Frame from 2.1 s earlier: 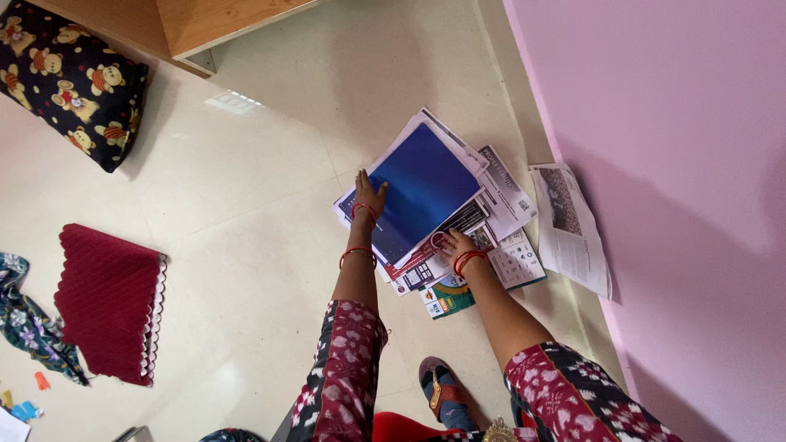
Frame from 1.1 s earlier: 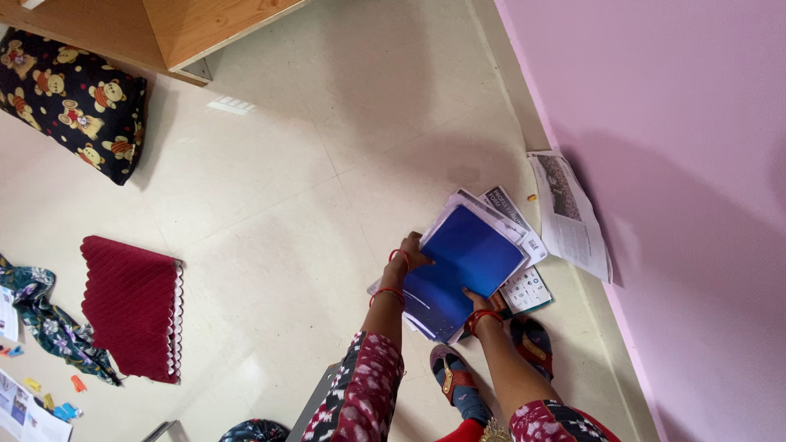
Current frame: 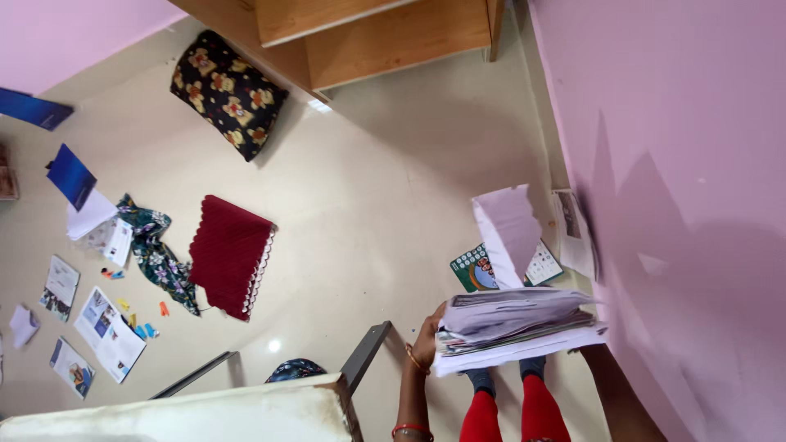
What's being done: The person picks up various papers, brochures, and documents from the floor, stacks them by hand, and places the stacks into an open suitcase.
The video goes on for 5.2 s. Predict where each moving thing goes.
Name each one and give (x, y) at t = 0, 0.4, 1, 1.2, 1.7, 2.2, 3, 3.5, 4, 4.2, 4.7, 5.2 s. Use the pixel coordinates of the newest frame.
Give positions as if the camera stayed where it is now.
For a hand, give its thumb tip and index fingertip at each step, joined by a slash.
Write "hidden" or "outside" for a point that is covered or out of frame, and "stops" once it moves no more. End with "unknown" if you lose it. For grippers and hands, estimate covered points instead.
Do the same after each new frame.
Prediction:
stack of papers with blue cover: (518, 327) outside outside outside outside outside outside outside outside outside outside outside
left hand: (467, 342)/(462, 328) (375, 414)/(382, 374) outside outside outside outside outside outside outside outside outside outside
right hand: (504, 311)/(511, 295) outside outside outside outside outside outside outside (284, 434)/outside outside/(283, 436) outside outside

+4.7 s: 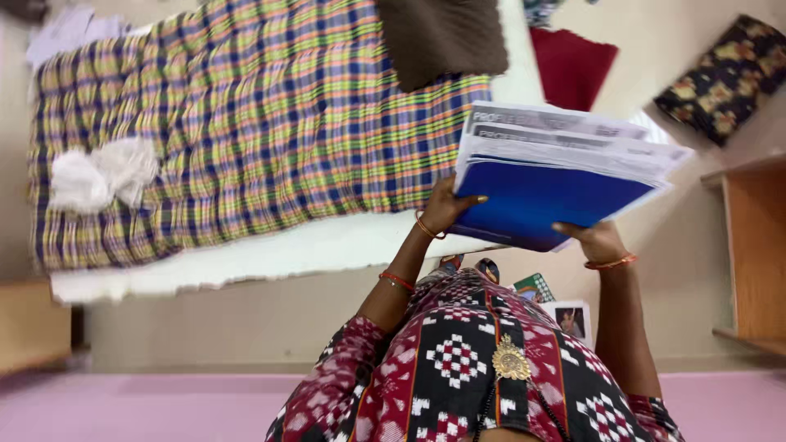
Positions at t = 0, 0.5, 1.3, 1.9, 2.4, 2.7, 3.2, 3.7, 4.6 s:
stack of papers with blue cover: (555, 187) (471, 181) (229, 301) (124, 336) (28, 357) (8, 368) outside outside outside
left hand: (484, 203)/(478, 198) (420, 240)/(398, 221) (222, 379)/(224, 355) (151, 398)/(132, 394) (54, 406)/(47, 405) (26, 411)/(20, 411) outside outside outside
right hand: (554, 227)/(561, 219) (486, 233)/(485, 218) (256, 313)/(253, 301) (138, 337)/(135, 323) (31, 349)/(31, 335) (21, 360)/(11, 346) outside outside outside

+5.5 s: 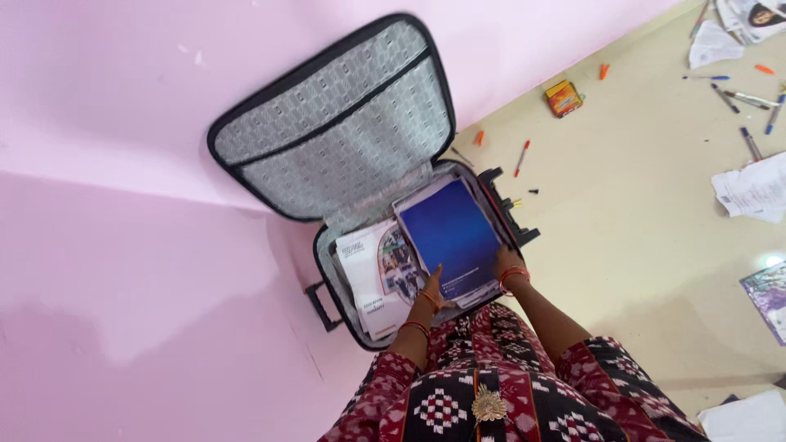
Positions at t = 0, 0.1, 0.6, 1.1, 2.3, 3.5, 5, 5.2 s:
left hand: (444, 260)/(434, 272) (454, 263)/(440, 272) (525, 275)/(520, 273) (560, 409)/(559, 404) outside outside outside outside
right hand: (501, 256)/(503, 238) (495, 263)/(493, 257) (508, 305)/(503, 288) outside/(554, 439) outside outside outside outside

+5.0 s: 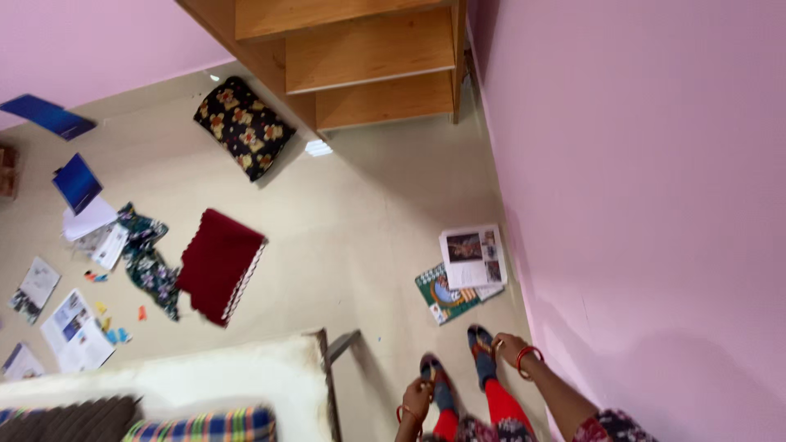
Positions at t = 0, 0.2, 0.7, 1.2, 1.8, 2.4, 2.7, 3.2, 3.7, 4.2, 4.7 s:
white brochure with dancer photo: (473, 257) (473, 257) (476, 253) (452, 276) (458, 296) (421, 348) (394, 321) (326, 248) (214, 165) (140, 128) (57, 100)
green printed booklet: (450, 292) (450, 292) (450, 290) (483, 266) (427, 296) (351, 348) (309, 366) (250, 295) (150, 213) (86, 183) (26, 164)
left hand: (432, 377)/(437, 377) (444, 331)/(445, 327) (435, 300)/(428, 301) (429, 293)/(422, 293) (436, 306)/(430, 299) (363, 374)/(354, 356) (343, 377)/(332, 366) (281, 301)/(278, 292) (177, 221)/(174, 215) (117, 182)/(119, 181) (51, 161)/(63, 164)
right hand: (499, 333)/(491, 331) (479, 293)/(475, 292) (483, 275)/(489, 254) (473, 279)/(485, 265) (473, 297)/(478, 289) (462, 370)/(459, 362) (455, 338)/(437, 314) (379, 247)/(366, 238) (261, 139)/(262, 146) (157, 95)/(160, 104) (51, 54)/(56, 65)

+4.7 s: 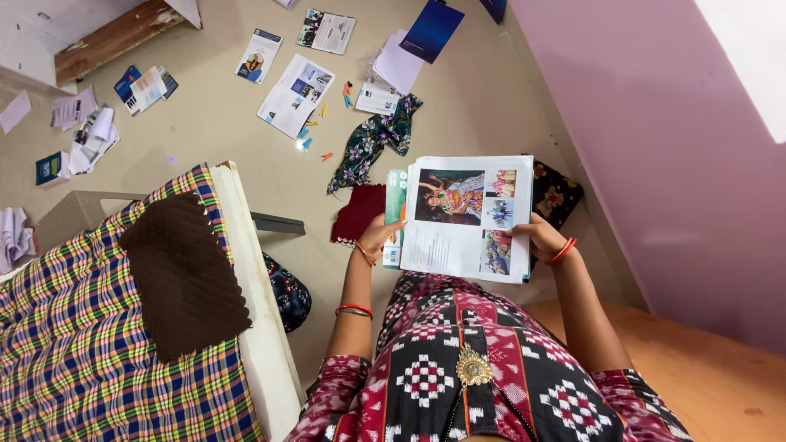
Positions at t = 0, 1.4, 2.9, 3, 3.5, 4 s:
white brochure with dancer photo: (467, 217) outside (439, 40) (440, 41) (451, 57) (452, 64)
green printed booklet: (395, 215) outside (448, 15) (448, 16) (447, 38) (448, 46)
blue folder: (431, 31) (431, 31) (431, 31) (428, 39) (447, 55) (445, 58)
left hand: (406, 221)/(408, 219) outside (420, 40)/(415, 36) (420, 43)/(415, 39) (439, 60)/(434, 65) (437, 73)/(427, 78)
right hand: (510, 230)/(504, 214) outside (447, 44)/(453, 50) (449, 44)/(453, 49) (462, 57)/(469, 63) (463, 66)/(478, 60)

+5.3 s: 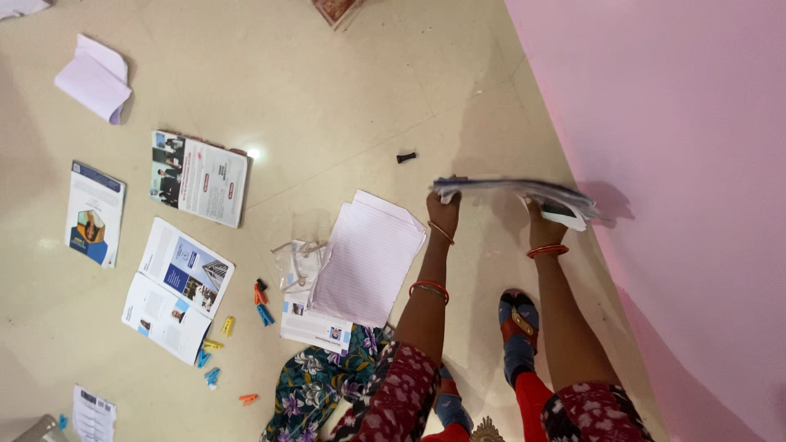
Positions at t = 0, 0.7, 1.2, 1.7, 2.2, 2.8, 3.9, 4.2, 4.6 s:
white brochure with dancer photo: (513, 196) (407, 287) (382, 269) (393, 365) outside hidden outside outside outside
green printed booklet: hidden (370, 326) (344, 304) (345, 307) outside hidden outside outside outside
white lined paper sheets: (368, 258) (368, 258) (394, 230) (419, 431) hidden hidden outside outside outside
left hand: (458, 194)/(462, 180) (429, 293)/(436, 279) (391, 286)/(401, 274) (376, 393)/(363, 379) outside outside outside outside outside
right hand: (526, 204)/(541, 193) (388, 258)/(376, 254) (367, 251)/(362, 237) (415, 353)/(418, 337) outside unknown

